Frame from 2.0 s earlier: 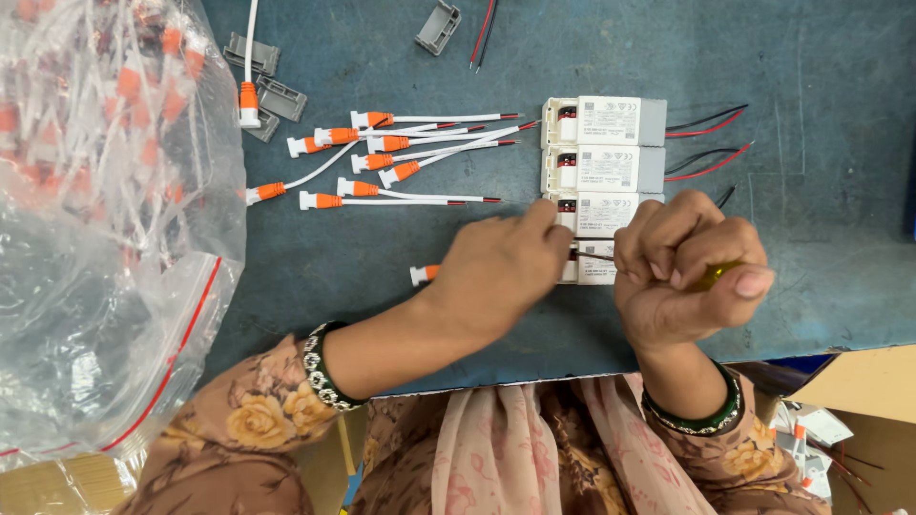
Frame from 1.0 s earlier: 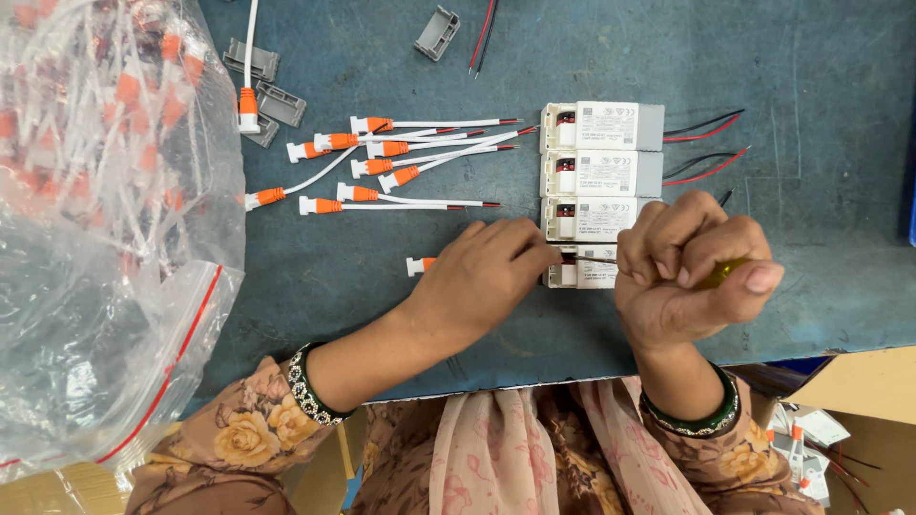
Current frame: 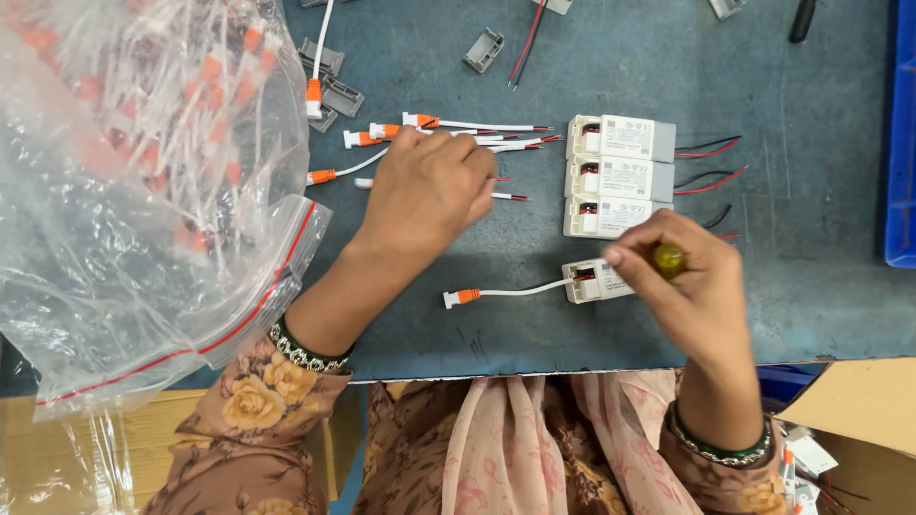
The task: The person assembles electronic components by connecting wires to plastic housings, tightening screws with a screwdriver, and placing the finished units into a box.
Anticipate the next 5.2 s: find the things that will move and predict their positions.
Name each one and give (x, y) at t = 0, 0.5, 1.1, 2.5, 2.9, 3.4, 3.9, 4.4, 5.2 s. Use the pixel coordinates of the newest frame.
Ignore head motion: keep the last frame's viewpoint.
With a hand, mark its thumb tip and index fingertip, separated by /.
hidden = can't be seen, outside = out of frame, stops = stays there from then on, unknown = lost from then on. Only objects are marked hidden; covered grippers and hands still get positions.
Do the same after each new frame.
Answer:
yellow-handled screwdriver: (667, 259) (679, 272) (711, 287) (661, 313) (714, 288) (664, 298) (778, 278) (737, 205) (684, 229)
white cable with orange connector: (458, 192) (536, 251) (529, 250) (533, 263) (524, 258) (525, 277) (495, 249) (497, 209) (501, 216)
left hand: (495, 185)/(484, 176) (574, 265)/(577, 251) (574, 264)/(571, 252) (579, 269)/(572, 277) (577, 267)/(567, 273) (581, 284)/(569, 289) (566, 245)/(552, 240) (574, 212)/(557, 207) (576, 217)/(557, 211)
right hand: (614, 253)/(623, 252) (601, 259)/(611, 236) (657, 250)/(659, 235) (601, 285)/(607, 271) (651, 261)/(661, 244) (612, 284)/(607, 269) (818, 292)/(769, 262) (883, 180)/(742, 236) (773, 208)/(681, 239)

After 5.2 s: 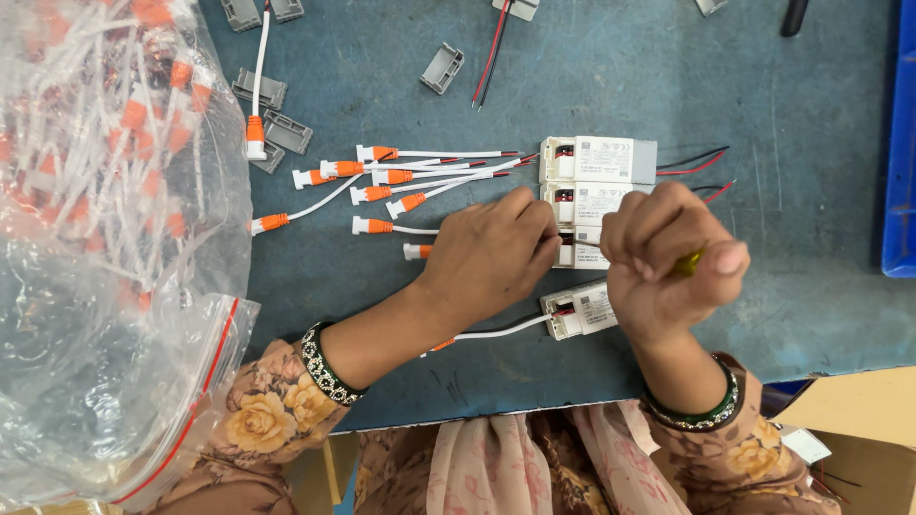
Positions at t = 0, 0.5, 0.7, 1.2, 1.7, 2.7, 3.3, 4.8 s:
yellow-handled screwdriver: (666, 259) (669, 260) (664, 265) (686, 261) (693, 250) (681, 255) (673, 256) (676, 263)
white LED driver module: (597, 249) (597, 249) (597, 249) (596, 261) (600, 279) (597, 277) (607, 280) (615, 275)
white cable with orange connector: (479, 248) (479, 259) (479, 261) (482, 266) (490, 262) (488, 260) hidden hidden
left hand: (557, 242)/(537, 236) (556, 244)/(540, 238) (557, 246)/(542, 234) (558, 246)/(546, 236) (561, 264)/(553, 254) (564, 259)/(552, 251) (566, 240)/(559, 238) (567, 261)/(557, 252)
right hand: (754, 243)/(663, 267) (764, 253)/(670, 275) (758, 259)/(663, 276) (805, 261)/(690, 275) (820, 237)/(699, 270) (790, 254)/(685, 263) (760, 245)/(674, 264) (759, 251)/(673, 267)

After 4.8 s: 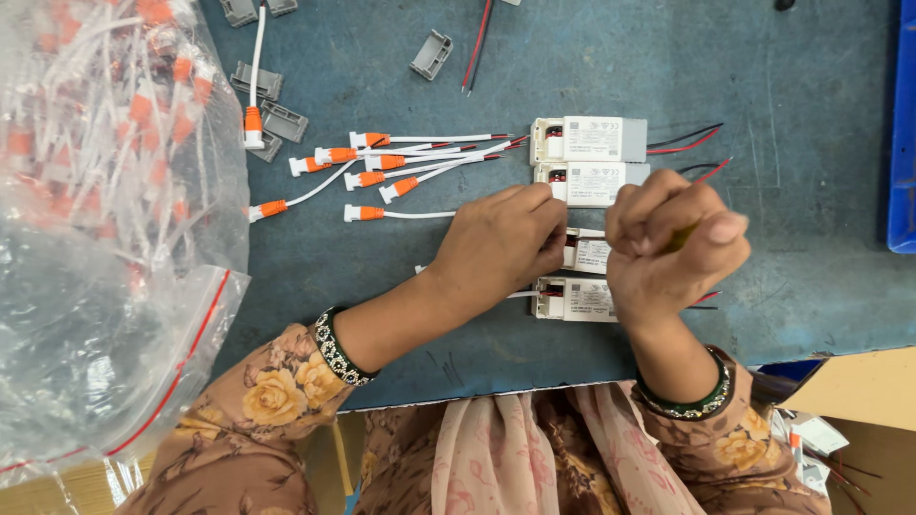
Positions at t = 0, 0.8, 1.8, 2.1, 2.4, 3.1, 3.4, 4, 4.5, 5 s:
yellow-handled screwdriver: (663, 239) (668, 230) (675, 226) (861, 241) (785, 325) (636, 282) (642, 284) (653, 314) (657, 308) (684, 286)
white LED driver module: (601, 253) (594, 252) (595, 250) (601, 244) (584, 261) stops
white cable with orange connector: hidden (481, 235) (484, 224) (486, 256) (494, 259) stops
white cable with orange connector: (417, 215) (417, 215) (417, 215) (417, 215) (427, 210) (500, 241) (499, 253) (490, 263) (491, 275) (482, 261)
left hand: (558, 243)/(547, 234) (538, 258)/(550, 243) (546, 237)/(548, 235) (532, 242)/(553, 231) (502, 199)/(503, 186) (547, 266)/(537, 249) (554, 279)/(547, 256) (556, 264)/(550, 266) (569, 303)/(564, 306) (556, 265)/(546, 256)
right hand: (742, 222)/(662, 244) (765, 217)/(670, 242) (763, 206)/(669, 232) outside/(841, 258) (852, 314)/(771, 322) (574, 272)/(582, 253) (576, 269)/(581, 258) (586, 282)/(598, 271) (608, 287)/(596, 280) (632, 265)/(633, 248)

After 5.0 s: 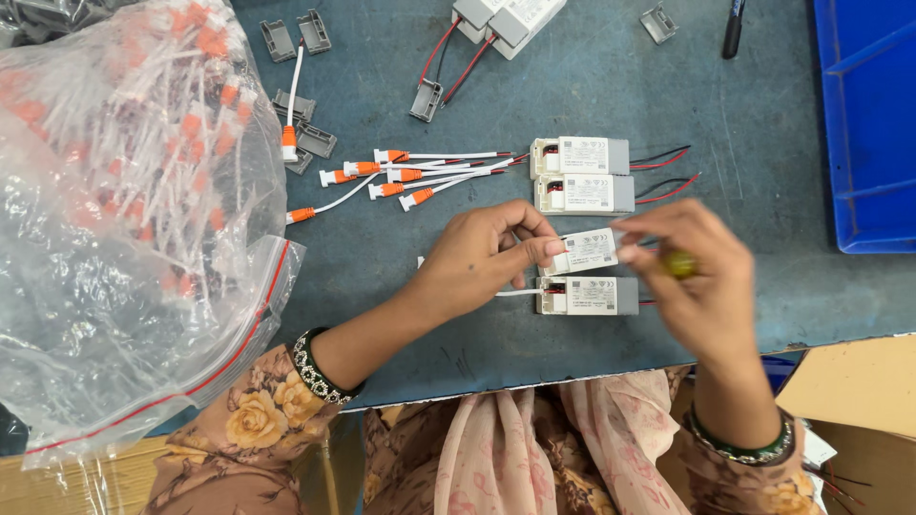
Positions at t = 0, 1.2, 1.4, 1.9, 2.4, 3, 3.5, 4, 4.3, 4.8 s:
yellow-handled screwdriver: (676, 263) (617, 185) (643, 193) (676, 160) (650, 170) (647, 207) (688, 180) (657, 182) (644, 179) (645, 174)
white LED driver module: (584, 195) (581, 200) (578, 210) (581, 208) (581, 208) (581, 208) (578, 207) (583, 208) stops
white cable with orange connector: (494, 255) (472, 217) (471, 214) (475, 211) (477, 206) (474, 212) (476, 200) (480, 200) (481, 210) hidden
left hand: (563, 247)/(553, 245) (535, 198)/(524, 195) (532, 202)/(520, 201) (541, 197)/(525, 197) (545, 201)/(530, 197) (543, 206)/(530, 199) (547, 209)/(540, 202) (554, 211)/(549, 201) (556, 217)/(548, 205) (545, 202)/(539, 194)
right hand: (629, 250)/(629, 233) (585, 191)/(586, 147) (605, 188)/(616, 164) (772, 107)/(685, 182) (745, 135)/(653, 189) (724, 197)/(644, 219) (794, 163)/(692, 196) (739, 158)/(660, 190) (712, 153)/(644, 192) (713, 138)/(648, 189)

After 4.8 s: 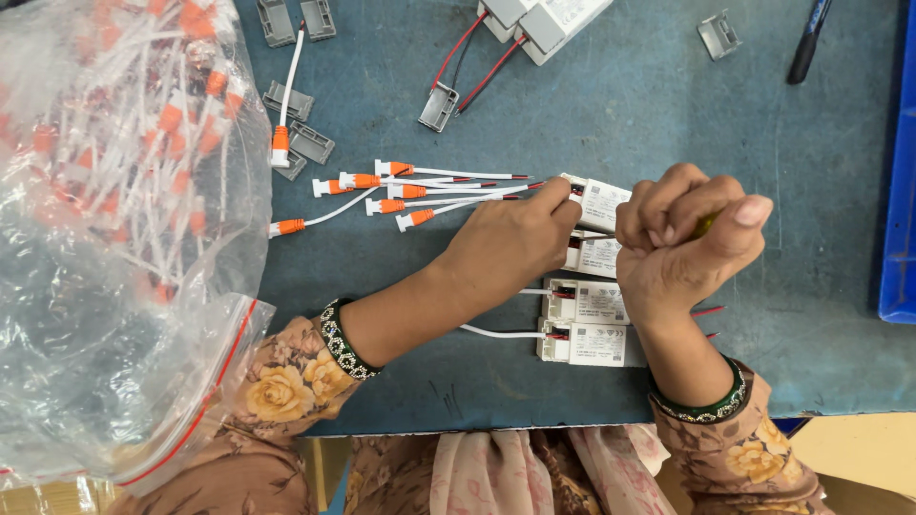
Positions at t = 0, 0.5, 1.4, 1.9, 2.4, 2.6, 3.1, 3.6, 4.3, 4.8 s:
yellow-handled screwdriver: (678, 229) (679, 234) (677, 233) (678, 231) (676, 233) (675, 233) (674, 232) (675, 232) (673, 239) (698, 221)
left hand: (559, 233)/(554, 224) (559, 250)/(559, 241) (566, 241)/(551, 236) (558, 240)/(553, 236) (561, 245)/(551, 236) (560, 243)/(551, 236) (560, 241)/(556, 237) (565, 241)/(564, 236) (550, 259)/(555, 244) (547, 256)/(559, 229)
right hand: (766, 208)/(677, 240) (762, 215)/(676, 245) (757, 217)/(675, 246) (759, 215)/(675, 242) (749, 217)/(670, 245) (750, 218)/(669, 244) (746, 216)/(669, 244) (746, 216)/(668, 244) (748, 225)/(672, 243) (812, 205)/(705, 234)

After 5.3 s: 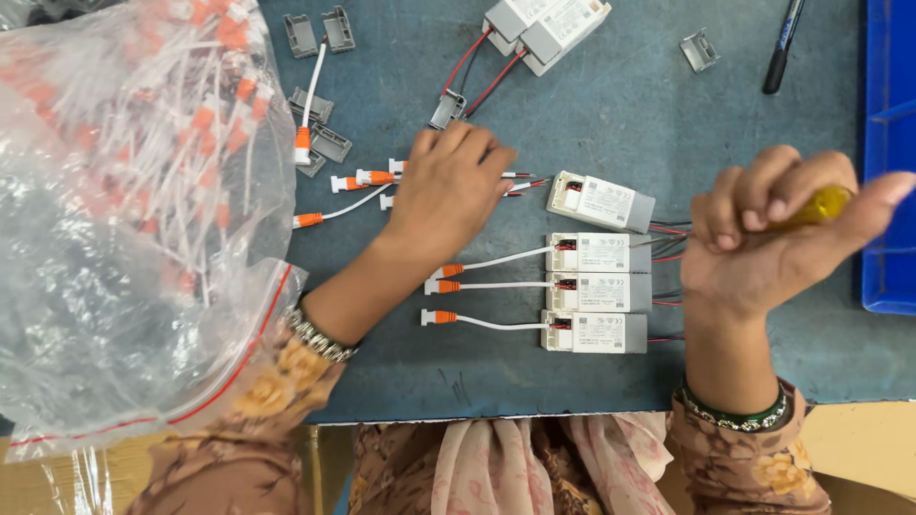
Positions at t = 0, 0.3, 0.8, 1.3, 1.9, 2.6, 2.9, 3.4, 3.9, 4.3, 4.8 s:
yellow-handled screwdriver: (773, 216) (661, 205) (656, 212) (792, 198) (678, 161) (676, 177) (669, 185) (681, 180) (672, 182) stops
white cable with orange connector: (461, 172) (488, 172) (514, 192) (488, 193) (490, 196) (498, 196) (499, 198) (503, 195) (511, 199) (519, 201) (528, 199)
left hand: (507, 185)/(509, 159) (542, 186)/(535, 172) (575, 207)/(569, 197) (553, 191)/(540, 190) (558, 189)/(551, 188) (557, 192)/(546, 189) (557, 195)/(549, 192) (569, 200)/(555, 194) (569, 199)/(562, 193) (573, 207)/(574, 188) (577, 192)/(574, 192)
right hand: (887, 188)/(770, 230) (599, 203)/(601, 195) (590, 201)/(596, 198) outside/(764, 216) (766, 113)/(678, 182) (760, 142)/(675, 197) (739, 152)/(664, 204) (770, 156)/(680, 196) (753, 157)/(673, 198) (737, 161)/(663, 199) (742, 155)/(661, 199)

